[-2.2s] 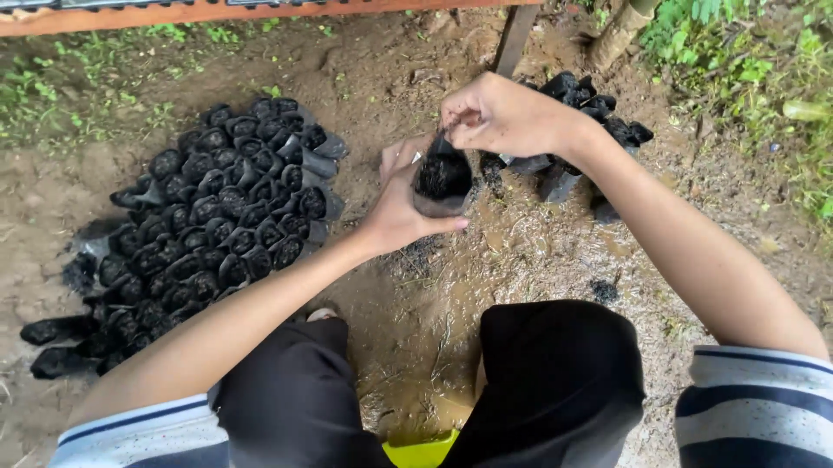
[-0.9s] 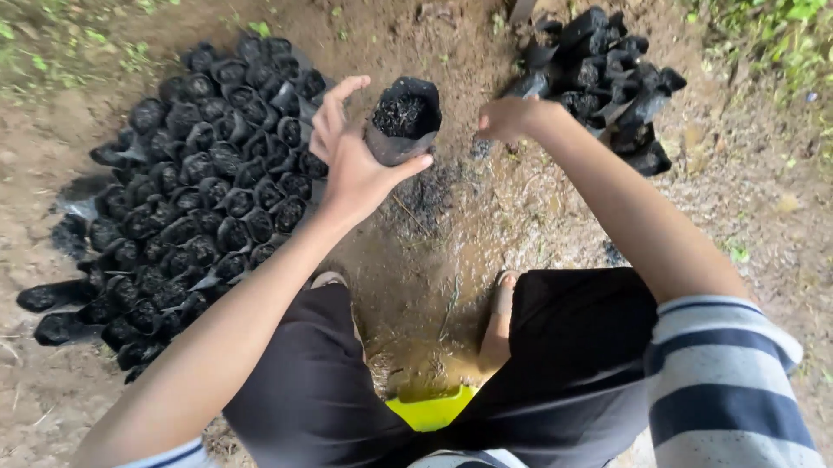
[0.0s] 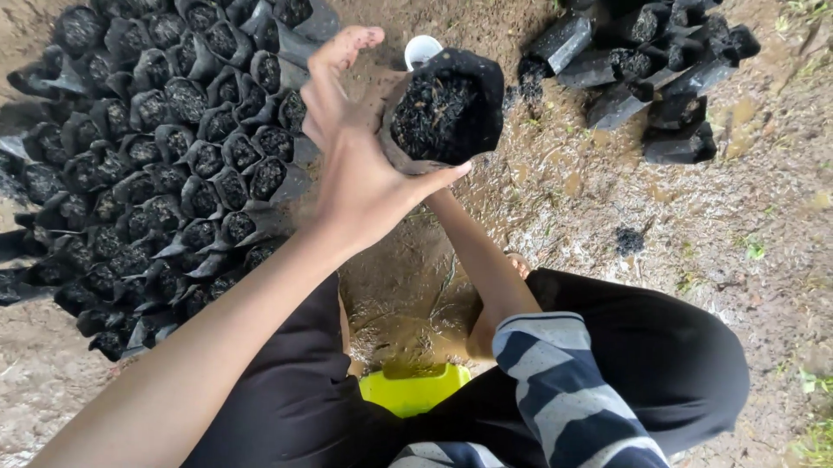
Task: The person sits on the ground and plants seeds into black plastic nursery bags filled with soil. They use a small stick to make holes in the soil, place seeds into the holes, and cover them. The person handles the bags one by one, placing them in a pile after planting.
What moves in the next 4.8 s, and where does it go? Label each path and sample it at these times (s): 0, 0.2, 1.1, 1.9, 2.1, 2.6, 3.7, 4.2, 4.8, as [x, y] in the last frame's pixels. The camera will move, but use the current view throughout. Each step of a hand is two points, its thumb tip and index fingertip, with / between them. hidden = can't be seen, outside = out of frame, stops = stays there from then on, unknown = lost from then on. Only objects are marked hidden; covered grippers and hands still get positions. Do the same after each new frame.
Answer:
black plastic nursery bag filled with soil: [442, 112] [455, 118] [450, 98] [444, 118] [449, 111] [462, 121] [449, 127] [458, 128] [418, 139]
thin wooden stick: hidden hidden outside [547, 127] [528, 116] [523, 127] [531, 111] [508, 117] [450, 126]
left hand: [481, 162]/[415, 82] [484, 167]/[430, 77] [480, 158]/[439, 91] [471, 172]/[431, 110] [477, 168]/[438, 99] [485, 177]/[450, 101] [476, 181]/[425, 121] [480, 182]/[430, 112] [451, 187]/[402, 120]
right hand: [437, 147]/[430, 146] [435, 123]/[427, 122] outside [577, 102]/[598, 103] [536, 115]/[555, 92] [549, 95]/[560, 80] [564, 90]/[585, 92] [522, 84]/[539, 80] [468, 117]/[462, 109]

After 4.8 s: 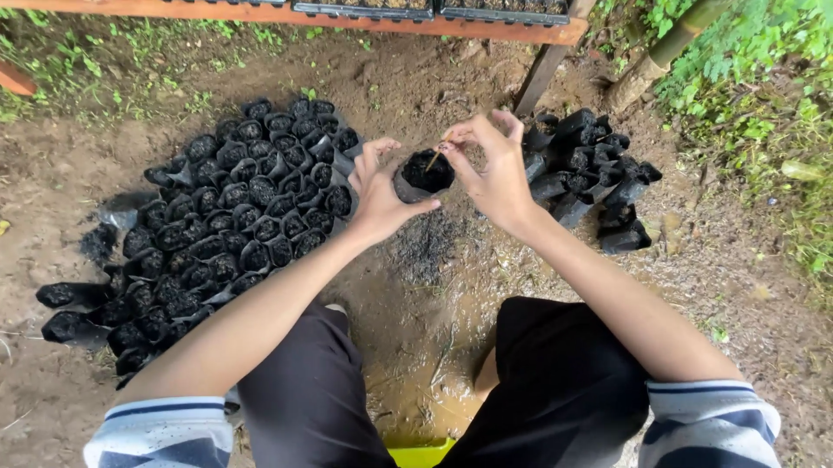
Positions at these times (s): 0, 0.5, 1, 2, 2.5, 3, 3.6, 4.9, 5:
black plastic nursery bag filled with soil: [423, 177] [429, 183] [437, 173] [436, 177] [430, 174] [431, 164] [428, 164] [449, 185] [447, 181]
thin wooden stick: [440, 151] [440, 156] [460, 150] [481, 145] [460, 158] [476, 146] [473, 145] [467, 161] [478, 154]
left hand: [442, 203]/[414, 168] [441, 214]/[417, 177] [442, 200]/[420, 168] [448, 208]/[427, 169] [448, 198]/[422, 158] [446, 202]/[414, 153] [449, 192]/[413, 149] [469, 212]/[444, 179] [468, 210]/[440, 177]
right hand: [449, 148]/[445, 140] [441, 152]/[447, 144] [471, 145]/[471, 137] [510, 133]/[511, 132] [462, 160]/[465, 156] [490, 141]/[493, 134] [488, 141]/[488, 135] [474, 157]/[470, 154] [486, 149]/[481, 147]

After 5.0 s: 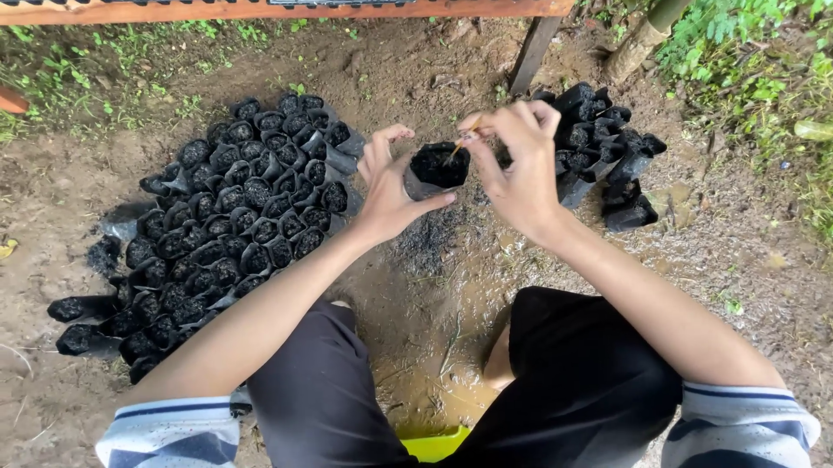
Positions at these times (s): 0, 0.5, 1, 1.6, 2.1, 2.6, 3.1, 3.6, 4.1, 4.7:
right hand: [471, 135]/[465, 134] [465, 139]/[461, 138] [483, 132]/[476, 129] [486, 121]/[483, 122] [487, 119]/[480, 123] [470, 132]/[467, 134] [477, 127]/[472, 126] [478, 124]/[471, 120] [458, 139]/[455, 135] [461, 133]/[455, 130]

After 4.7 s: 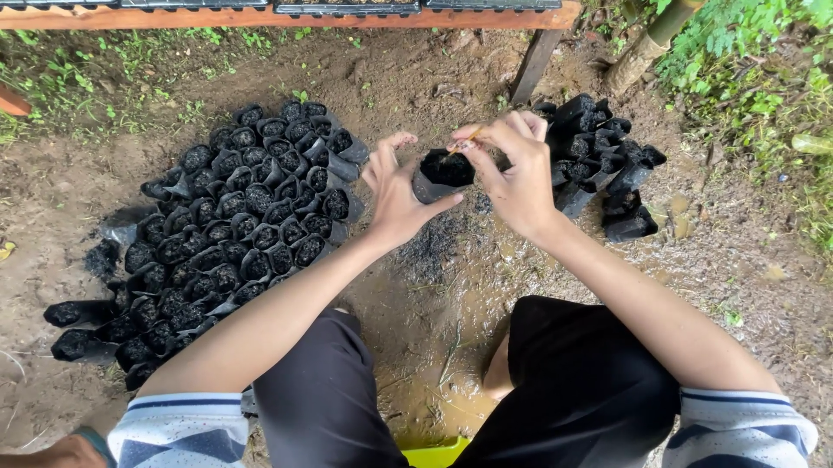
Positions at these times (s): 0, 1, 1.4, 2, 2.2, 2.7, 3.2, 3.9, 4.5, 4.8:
thin wooden stick: [461, 143] [447, 150] [472, 130] [470, 137] [456, 146] [476, 132] [458, 137] [452, 142] [466, 140] [474, 135]
left hand: [468, 196]/[435, 168] [462, 199]/[431, 173] [461, 194]/[426, 169] [455, 194]/[425, 174] [456, 197]/[429, 167] [463, 190]/[433, 188] [458, 188]/[428, 169] [459, 193]/[431, 168] stops
right hand: [466, 143]/[461, 141] [450, 149]/[440, 143] [486, 121]/[477, 115] [479, 127]/[476, 137] [453, 150]/[448, 132] [479, 123]/[501, 86] [456, 141]/[458, 109] [449, 149]/[446, 120] [470, 137]/[467, 134] [479, 128]/[488, 102]

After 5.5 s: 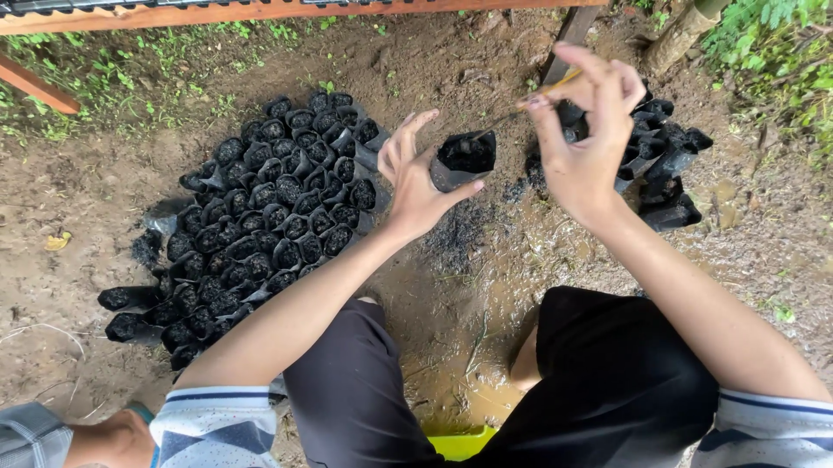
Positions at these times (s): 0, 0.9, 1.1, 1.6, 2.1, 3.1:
thin wooden stick: [526, 103] [499, 127] [530, 107] [488, 137] [513, 119] [495, 129]
right hand: [541, 88]/[560, 52] [501, 121]/[513, 81] [540, 93]/[566, 61] [485, 140]/[487, 109] [530, 99]/[545, 74] [499, 120]/[506, 90]

